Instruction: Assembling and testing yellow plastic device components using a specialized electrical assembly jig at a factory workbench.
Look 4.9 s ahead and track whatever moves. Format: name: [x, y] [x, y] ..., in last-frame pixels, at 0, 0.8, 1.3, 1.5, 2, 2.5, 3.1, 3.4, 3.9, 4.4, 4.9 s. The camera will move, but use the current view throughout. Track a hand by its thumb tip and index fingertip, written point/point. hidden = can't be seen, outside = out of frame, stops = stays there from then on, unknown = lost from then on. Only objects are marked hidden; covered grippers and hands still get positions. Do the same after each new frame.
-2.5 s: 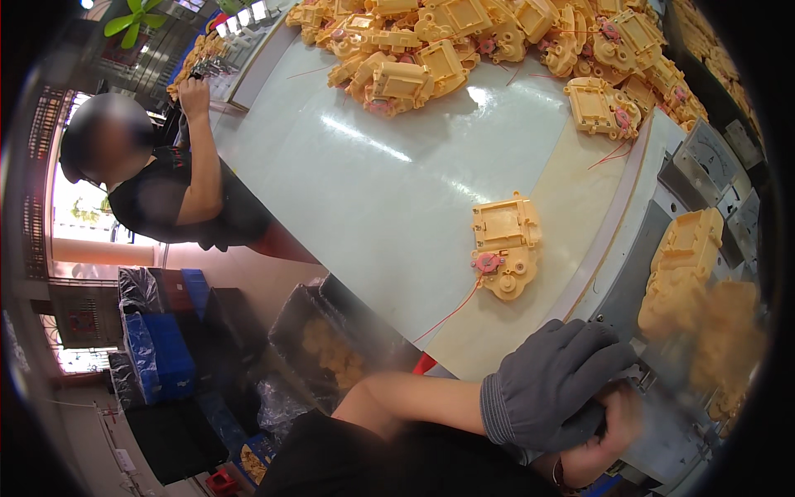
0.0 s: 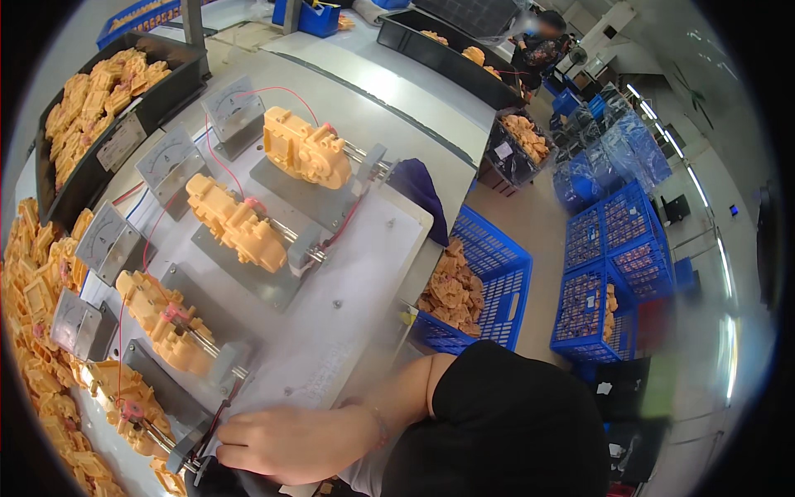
left hand: [232, 466]/[195, 464] [233, 456]/[202, 450] [232, 451]/[203, 443] [232, 454]/[204, 445] [228, 475]/[202, 462] [248, 450]/[231, 449] [243, 449]/[228, 447] [231, 445]/[218, 443] [232, 452]/[221, 446] stops

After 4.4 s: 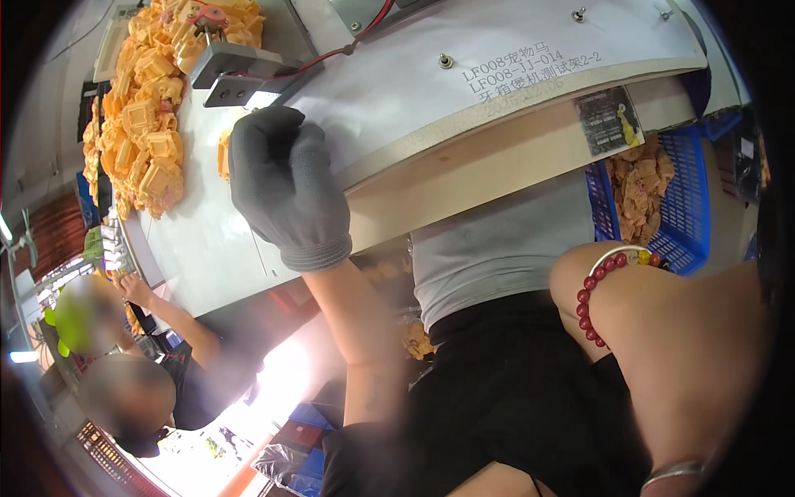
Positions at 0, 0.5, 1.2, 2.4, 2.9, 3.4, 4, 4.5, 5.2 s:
yellow plastic gearbox: [217, 27] [217, 27] [217, 27] [217, 27] [217, 27] [228, 6] [676, 27] hidden hidden
left hand: [304, 132]/[298, 122] [311, 131]/[306, 121] [308, 134]/[302, 123] [331, 122]/[317, 113] [371, 99]/[347, 91] [231, 54]/[195, 50] unknown

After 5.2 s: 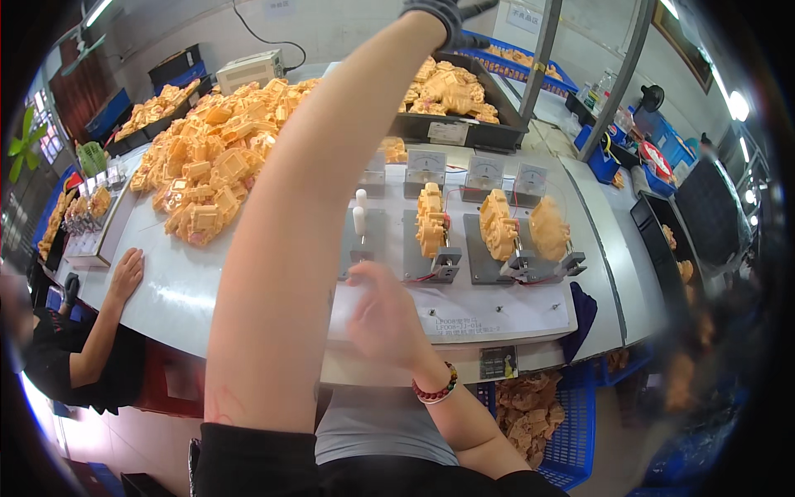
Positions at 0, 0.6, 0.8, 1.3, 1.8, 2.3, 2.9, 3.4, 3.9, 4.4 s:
left hand: [484, 43]/outside outside [404, 175]/[423, 158] [394, 304]/[381, 294] [385, 302]/[373, 299] [380, 304]/[367, 302] [394, 298]/[382, 289] [393, 299]/[381, 289] [390, 301]/[382, 297] [454, 245]/[447, 220]
right hand: [352, 321]/[352, 272] [438, 312]/[473, 269] [423, 306]/[442, 267] [450, 304]/[455, 303] [450, 303]/[455, 302] [446, 302]/[449, 305] [459, 297]/[462, 295] [453, 298]/[457, 299] [456, 313]/[459, 313] [432, 307]/[447, 274]

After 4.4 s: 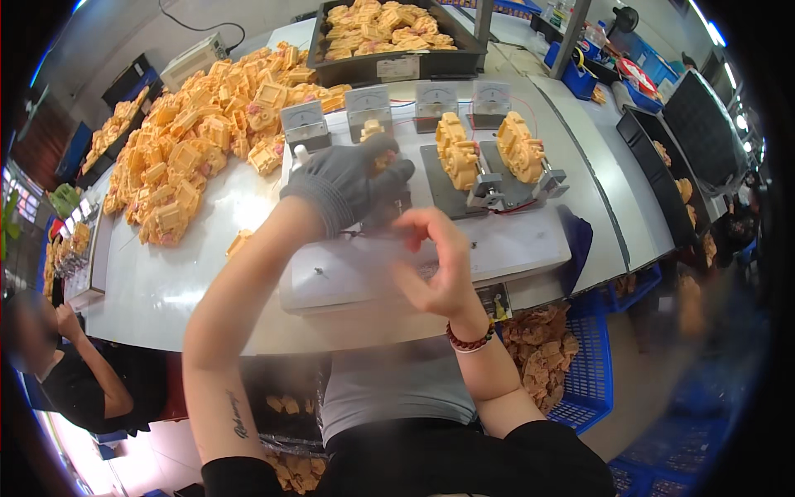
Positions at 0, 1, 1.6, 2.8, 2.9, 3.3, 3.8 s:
left hand: [406, 182]/[397, 157] [329, 269]/[325, 269] [330, 266]/[328, 271] [333, 267]/[329, 272] [330, 267]/[325, 270] [355, 260]/[343, 265] [355, 261]/[343, 265]
right hand: [393, 257]/[400, 217] [471, 255]/[477, 252] [480, 248]/[484, 245] [480, 208]/[490, 171] [472, 199]/[480, 161] [493, 181]/[491, 150] [495, 239]/[501, 243]

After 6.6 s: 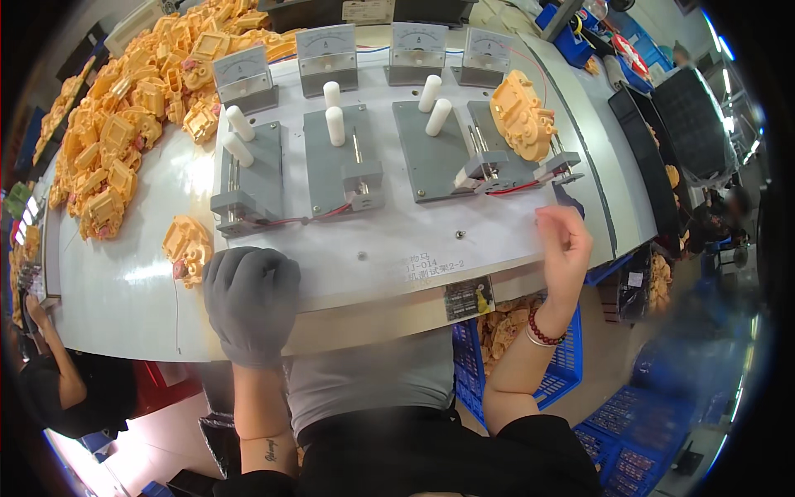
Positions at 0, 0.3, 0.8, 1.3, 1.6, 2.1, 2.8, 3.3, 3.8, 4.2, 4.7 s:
yellow plastic gearbox: [188, 248] [188, 248] [188, 248] [188, 248] [188, 248] [188, 248] [161, 226] [231, 123] [233, 144] stops
yellow plastic gearbox: [201, 121] [201, 121] [201, 121] [201, 121] [201, 121] [201, 121] [201, 121] [205, 118] [209, 116] [212, 115] [134, 156]
left hand: [275, 263]/[271, 264] [276, 267]/[273, 270] [275, 264]/[271, 267] [503, 155]/[509, 108] [523, 125]/[516, 109] outside [174, 245]/[153, 207] [224, 154]/[252, 140] [217, 196]/[263, 109] [227, 134]/[212, 98] [144, 161]/[141, 119]
right hand: [539, 217]/[540, 214] [539, 216]/[537, 213] [537, 215]/[536, 214] [537, 192]/[562, 168] [538, 209]/[558, 193] [534, 210]/[555, 168] [357, 316]/[355, 267] [259, 300]/[252, 232] [266, 310]/[235, 234] [357, 287]/[357, 234] [352, 258]/[363, 183]

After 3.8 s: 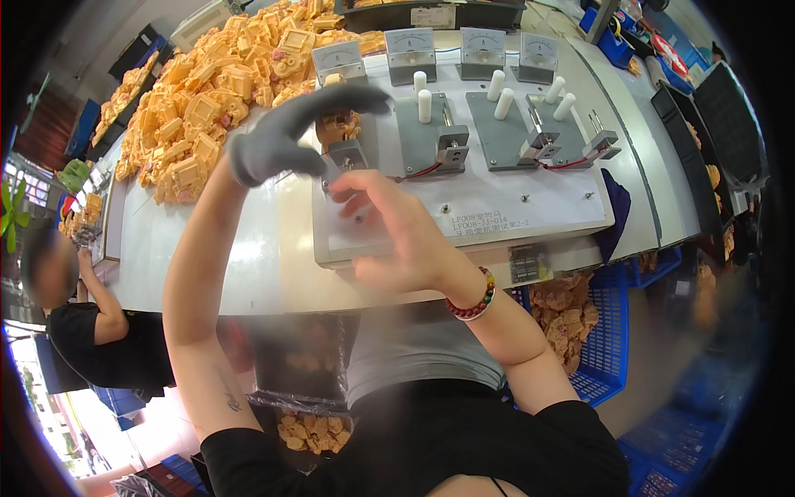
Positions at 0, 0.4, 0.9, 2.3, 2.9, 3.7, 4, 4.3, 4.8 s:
yellow plastic gearbox: [297, 102] [298, 102] [243, 119] [420, 101] stops
yellow plastic gearbox: [292, 52] [292, 52] [292, 52] [284, 78] [316, 31] [504, 118] [504, 98] stops
left hand: [325, 150]/[360, 90] [308, 121]/[292, 90] [243, 128]/[238, 95] [295, 55]/[267, 46] [286, 33]/[319, 27] [543, 118]/[499, 105] outside [352, 54]/[348, 29] [351, 69]/[349, 59]
right hand: [356, 251]/[339, 180] [439, 229]/[443, 182] [434, 210]/[445, 148] [495, 296]/[507, 254] [521, 189]/[534, 142] [527, 213]/[533, 170] [557, 199]/[585, 148] [542, 207]/[565, 157] [556, 211]/[564, 167]

